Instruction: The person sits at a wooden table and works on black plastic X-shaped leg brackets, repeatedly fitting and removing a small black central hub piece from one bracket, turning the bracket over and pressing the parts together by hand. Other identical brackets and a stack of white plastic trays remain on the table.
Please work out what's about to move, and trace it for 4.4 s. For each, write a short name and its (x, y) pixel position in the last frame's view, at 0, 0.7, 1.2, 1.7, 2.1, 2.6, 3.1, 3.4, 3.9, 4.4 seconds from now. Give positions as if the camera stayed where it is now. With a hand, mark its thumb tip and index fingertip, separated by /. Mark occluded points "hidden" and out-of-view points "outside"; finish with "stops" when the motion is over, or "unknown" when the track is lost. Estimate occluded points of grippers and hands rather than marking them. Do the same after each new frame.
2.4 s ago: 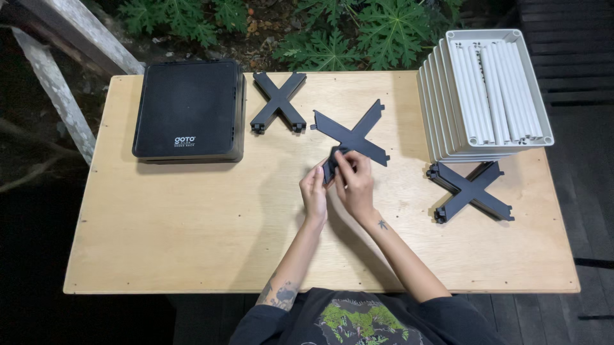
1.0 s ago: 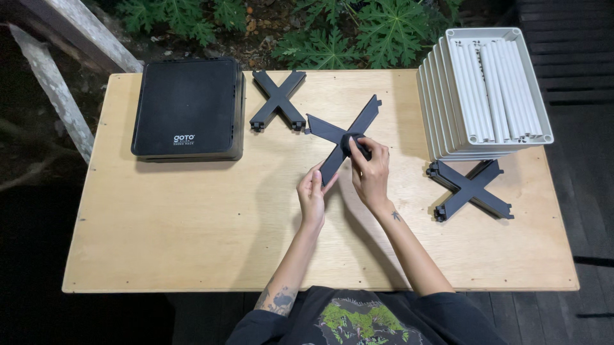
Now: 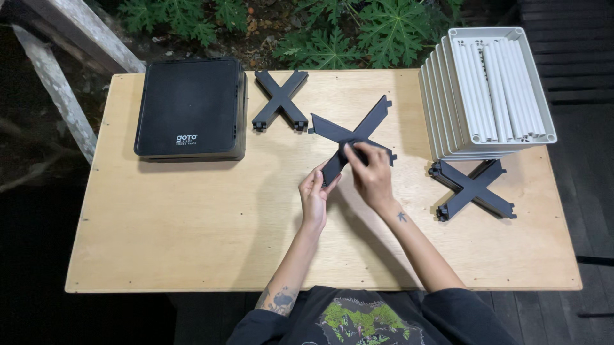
black X-shaped plastic bracket: (352, 142) (359, 141) (366, 146) (367, 157) (355, 150) (354, 140) (359, 141) (370, 145) (359, 157) (341, 151)
small black cloth: (351, 151) (336, 167) (379, 132) (360, 141) (353, 142) (339, 162) (377, 128) (407, 121) (396, 127) (376, 128)
left hand: (317, 169)/(330, 161) (318, 167)/(330, 161) (325, 168)/(339, 163) (325, 169)/(338, 168) (314, 163)/(327, 160) (318, 165)/(329, 157) (320, 166)/(333, 159) (335, 175)/(344, 166) (332, 182)/(327, 163) (317, 172)/(325, 159)
right hand: (356, 164)/(347, 147) (339, 177)/(330, 159) (381, 145)/(376, 123) (361, 156)/(355, 136) (354, 159)/(346, 138) (335, 177)/(334, 158) (373, 134)/(372, 117) (412, 112)/(416, 97) (409, 122)/(403, 106) (377, 135)/(375, 125)

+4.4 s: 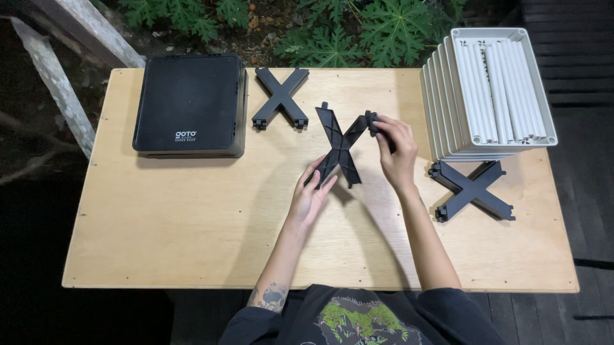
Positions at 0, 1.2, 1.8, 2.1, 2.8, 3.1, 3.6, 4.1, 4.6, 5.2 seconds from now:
black X-shaped plastic bracket: (341, 149) (346, 149) (350, 153) (348, 154) (353, 152) (347, 151) (360, 162) (364, 164) (357, 161) (357, 155)
small black cloth: (377, 127) (348, 147) (375, 128) (379, 129) (382, 124) (350, 152) (358, 121) (358, 150) (359, 144) (364, 147)
left hand: (317, 170)/(325, 158) (311, 169)/(332, 155) (318, 172)/(336, 158) (317, 174)/(335, 160) (321, 171)/(338, 158) (312, 167)/(331, 155) (329, 175)/(343, 167) (332, 171)/(347, 166) (324, 168)/(339, 164) (325, 168)/(341, 160)
right hand: (378, 135)/(376, 124) (361, 161)/(351, 145) (383, 140)/(373, 126) (384, 139)/(374, 124) (387, 138)/(379, 121) (362, 165)/(348, 149) (359, 129)/(354, 115) (368, 164)/(356, 150) (365, 158)/(349, 142) (375, 159)/(361, 141)

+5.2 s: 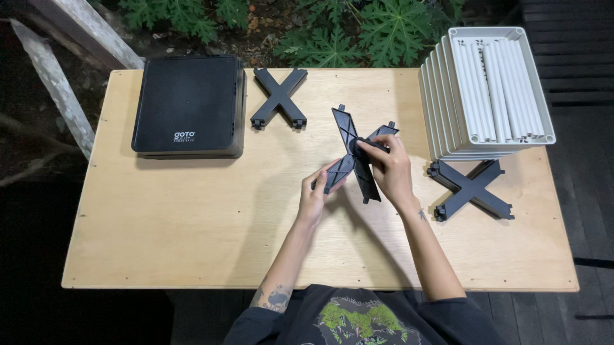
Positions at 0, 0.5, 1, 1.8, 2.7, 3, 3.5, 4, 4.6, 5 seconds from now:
black X-shaped plastic bracket: (356, 155) (329, 140) (350, 148) (353, 146) (346, 139) (343, 138) (353, 148) (349, 146) (353, 150) (345, 148)
small black cloth: (363, 147) (353, 176) (351, 152) (353, 145) (333, 168) (329, 176) (376, 129) (345, 154) (376, 132) (345, 156)
left hand: (324, 168)/(339, 160) (298, 159)/(314, 150) (319, 164)/(335, 155) (312, 168)/(338, 154) (308, 164)/(329, 148) (307, 164)/(325, 147) (313, 170)/(334, 156) (315, 169)/(334, 155) (318, 171)/(337, 158) (310, 170)/(329, 156)
right hand: (373, 159)/(360, 141) (365, 188)/(352, 174) (359, 156)/(354, 142) (360, 155)/(352, 138) (350, 181)/(329, 165) (342, 189)/(321, 173) (377, 129)/(378, 118) (350, 162)/(344, 149) (379, 142)/(375, 127) (357, 165)/(345, 151)

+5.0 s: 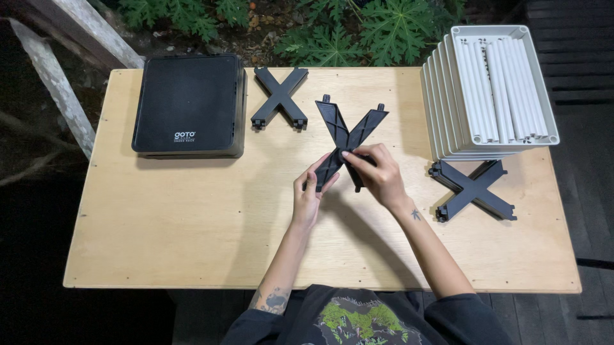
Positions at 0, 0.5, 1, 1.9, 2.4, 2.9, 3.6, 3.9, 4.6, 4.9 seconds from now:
black X-shaped plastic bracket: (346, 148) (352, 150) (342, 143) (338, 159) (326, 144) (292, 103) (281, 94) stops
small black cloth: (346, 156) (378, 124) (327, 168) (369, 190) stops
left hand: (311, 170)/(330, 156) (314, 170)/(334, 157) (304, 165)/(324, 154) (327, 190)/(336, 176) (316, 175)/(302, 144) (291, 127)/(279, 110) (284, 116)/(273, 105) (282, 119)/(272, 109) (315, 122)/(301, 97) (378, 172)/(376, 156)
right hand: (359, 165)/(346, 151) (378, 137)/(373, 122) (342, 176)/(329, 161) (386, 143)/(361, 149) (350, 152)/(343, 132) (309, 109)/(316, 75) (293, 120)/(298, 107) (292, 123)/(302, 111) (325, 133)/(339, 113) (395, 184)/(398, 175)

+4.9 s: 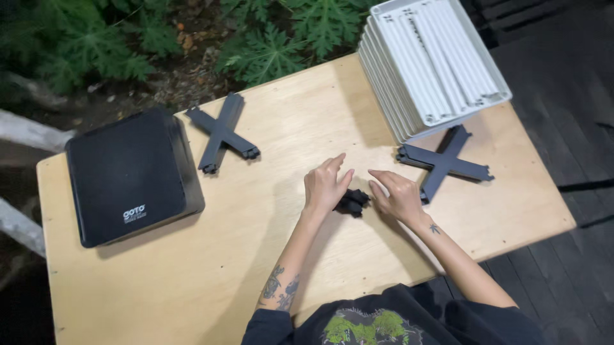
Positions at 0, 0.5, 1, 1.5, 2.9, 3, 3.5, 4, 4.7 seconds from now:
black X-shaped plastic bracket: (445, 163) (445, 163) (449, 165) (370, 193) (313, 165) (313, 165) (316, 160) (305, 166) (305, 160)
small black cloth: (352, 202) (352, 202) (352, 202) (352, 202) (311, 163) (319, 153) (292, 198) (351, 166) (288, 187)
left hand: (351, 172)/(343, 157) (429, 200)/(407, 179) (426, 190)/(411, 181) (348, 209)/(346, 197) (286, 182)/(304, 165) (285, 183)/(304, 165) (279, 184)/(303, 165) (270, 188)/(293, 168) (272, 186)/(292, 170)
right hand: (371, 181)/(371, 170) (448, 181)/(464, 155) (450, 181)/(461, 162) (377, 207)/(386, 191) (316, 171)/(312, 149) (323, 159)/(320, 136) (305, 196)/(293, 181) (349, 157)/(348, 137) (309, 197)/(293, 188)

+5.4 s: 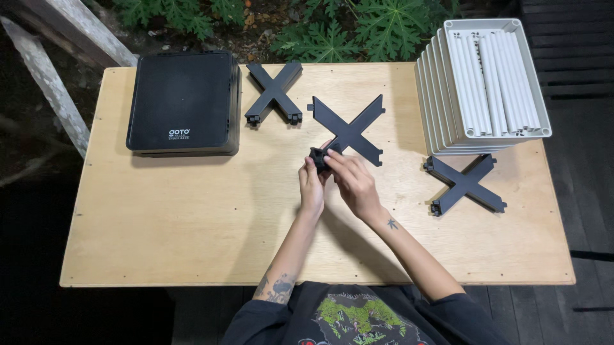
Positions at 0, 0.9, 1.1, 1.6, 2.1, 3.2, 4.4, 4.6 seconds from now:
small black cloth: (324, 156) (329, 160) (333, 154) (346, 149) (375, 123) (355, 137) (371, 118) (354, 130)
right hand: (337, 174)/(329, 157) (328, 179)/(324, 157) (349, 168)/(333, 152) (352, 167)/(335, 153) (375, 135)/(371, 120) (356, 154)/(350, 135) (366, 132)/(367, 111) (356, 146)/(351, 128)

